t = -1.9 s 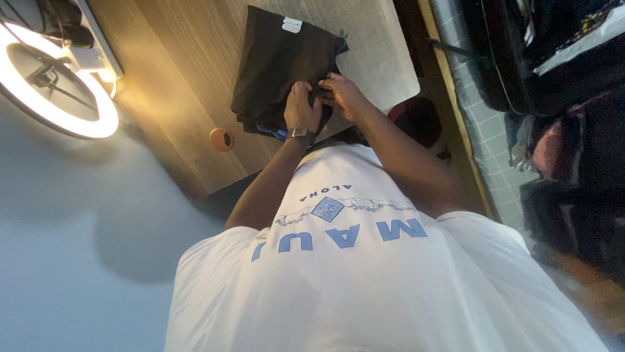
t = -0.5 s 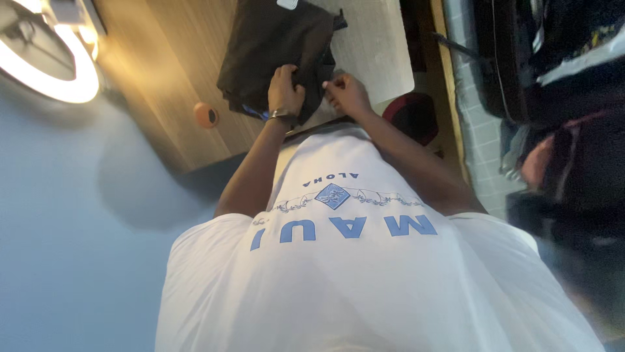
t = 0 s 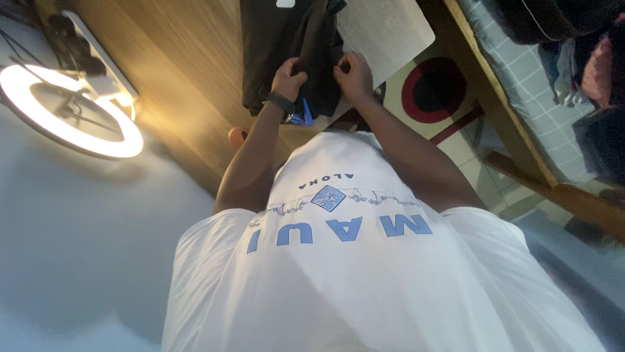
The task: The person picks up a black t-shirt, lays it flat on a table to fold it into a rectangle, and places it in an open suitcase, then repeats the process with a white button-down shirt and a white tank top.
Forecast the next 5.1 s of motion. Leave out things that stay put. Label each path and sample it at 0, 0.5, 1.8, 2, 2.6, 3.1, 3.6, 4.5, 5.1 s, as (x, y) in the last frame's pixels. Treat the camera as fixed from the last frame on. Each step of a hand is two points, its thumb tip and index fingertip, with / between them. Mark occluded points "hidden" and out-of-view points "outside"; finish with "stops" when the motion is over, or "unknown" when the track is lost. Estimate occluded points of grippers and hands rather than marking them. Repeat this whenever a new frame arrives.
black t-shirt with blue print: (291, 54) (286, 51) (295, 62) (300, 74) (373, 98) (539, 104) (563, 150) outside outside
left hand: (305, 74)/(304, 61) (308, 73)/(301, 51) (269, 87)/(248, 76) (285, 106)/(271, 92) (354, 108)/(346, 97) (523, 107)/(520, 84) (559, 136)/(561, 121) outside outside
right hand: (335, 68)/(343, 63) (323, 78)/(320, 66) (321, 84)/(338, 71) (326, 94)/(333, 82) (396, 123)/(398, 107) (556, 145)/(555, 127) (569, 183)/(569, 168) outside outside

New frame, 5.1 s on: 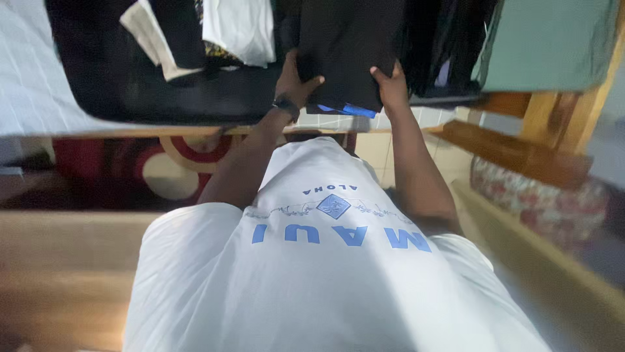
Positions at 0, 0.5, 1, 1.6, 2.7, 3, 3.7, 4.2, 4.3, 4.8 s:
black t-shirt with blue print: (349, 49) (341, 49) (343, 37) (356, 43) stops
white button-down shirt: (239, 27) (239, 27) (239, 27) (239, 27) (266, 24) (259, 53) (239, 123) (240, 227) (250, 213) (269, 268)
left hand: (320, 80)/(295, 51) (304, 112)/(292, 103) (282, 142)/(277, 136) (239, 94)/(244, 92) (247, 54)/(246, 48) (234, 74)/(243, 76) (284, 202)/(290, 195) (219, 331)/(218, 320) (236, 300)/(238, 290) (266, 341)/outside
right hand: (372, 69)/(384, 53) (375, 63)/(388, 28) (327, 70)/(330, 31) (293, 59)/(287, 46) (261, 71)/(268, 58) (275, 51)/(260, 60) (236, 135)/(227, 137) (255, 188)/(248, 191) (256, 214)/(248, 216) (248, 309)/(249, 296)

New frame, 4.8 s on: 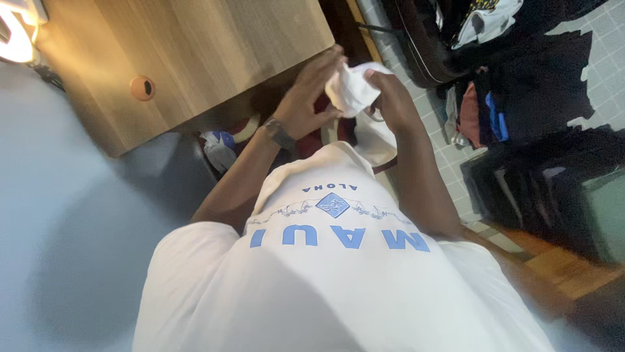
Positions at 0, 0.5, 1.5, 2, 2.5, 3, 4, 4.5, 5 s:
white button-down shirt: (359, 103) (309, 100) (294, 107) (317, 104) (282, 74) (322, 86) (405, 164) (437, 69) outside
left hand: (341, 115)/(339, 62) (296, 74)/(299, 66) (177, 90)/(212, 108) (263, 89)/(269, 71) (248, 41)/(248, 28) (307, 82)/(309, 73) (340, 86)/(336, 88) outside (40, 11)/outside
right hand: (374, 74)/(359, 79) (326, 109)/(322, 69) (286, 90)/(295, 49) (328, 87)/(328, 76) (325, 124)/(325, 98) (352, 112)/(365, 81) (488, 212)/(472, 208) (483, 85)/(476, 96) (250, 9)/outside

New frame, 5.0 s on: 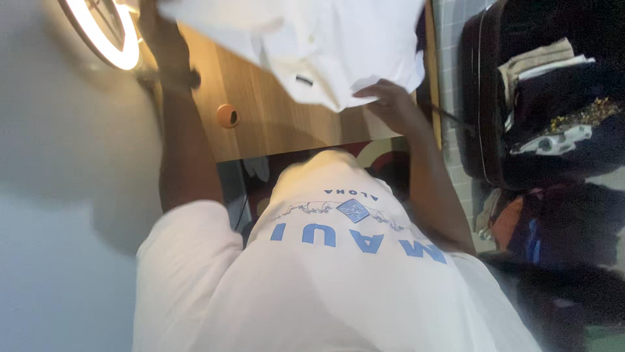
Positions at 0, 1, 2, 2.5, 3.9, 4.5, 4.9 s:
white button-down shirt: (312, 39) (305, 57) (300, 51) (299, 52) (292, 69) (289, 65) (283, 56)
left hand: (173, 40)/(181, 22) (295, 106)/(290, 97) (339, 101)/(340, 97) (325, 90)/(329, 90) (375, 130)/(376, 109) (346, 99)/(343, 84) (336, 89)/(339, 83)
right hand: (370, 110)/(360, 97) (363, 115)/(357, 112) (404, 71)/(406, 66) (421, 66)/(430, 62) (289, 48)/(275, 31) (364, 91)/(366, 68) (368, 82)/(367, 65)

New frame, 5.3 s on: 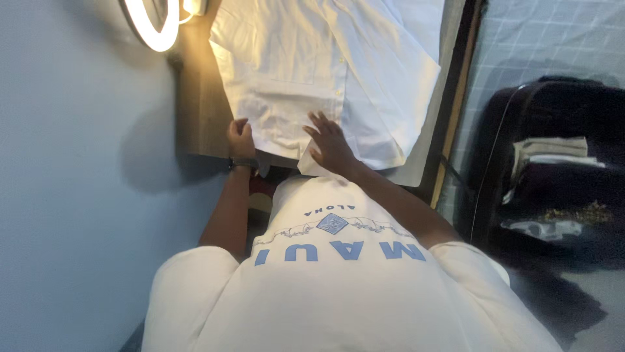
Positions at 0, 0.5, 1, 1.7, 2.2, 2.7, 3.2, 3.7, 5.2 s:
white button-down shirt: (327, 78) (328, 71) (325, 73) (314, 74) (327, 69) (341, 78) (331, 73) (338, 65) (331, 62)
left hand: (251, 124)/(250, 119) (250, 133)/(243, 130) (265, 114)/(268, 116) (202, 21)/(202, 0) outside (349, 12)/outside (264, 93)/(266, 64) (268, 83)/(275, 62) (263, 83)/(274, 60)
right hand: (314, 149)/(307, 126) (318, 155)/(308, 131) (277, 132)/(281, 119) (282, 146)/(279, 143) (277, 145)/(278, 144) (279, 141)/(284, 137) (287, 95)/(290, 87) (306, 40)/(307, 39) unknown

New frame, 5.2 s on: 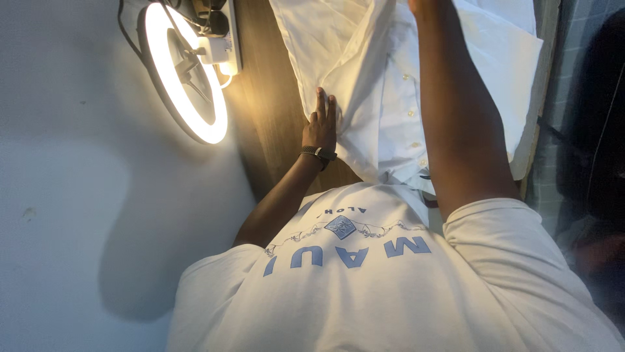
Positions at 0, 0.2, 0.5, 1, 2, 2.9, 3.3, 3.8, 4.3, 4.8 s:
white button-down shirt: (395, 78) (396, 76) (404, 81) (407, 85) (401, 99) (389, 75) (385, 63) (385, 74) (375, 85) (378, 90)
left hand: (324, 124)/(329, 96) (322, 124)/(329, 96) (324, 125)/(331, 96) (354, 159)/(369, 144) (306, 123)/(310, 128) (290, 10)/(284, 19) (308, 23)/(291, 10) (332, 142)/(330, 138) (309, 160)/(303, 150) (312, 156)/(321, 141)

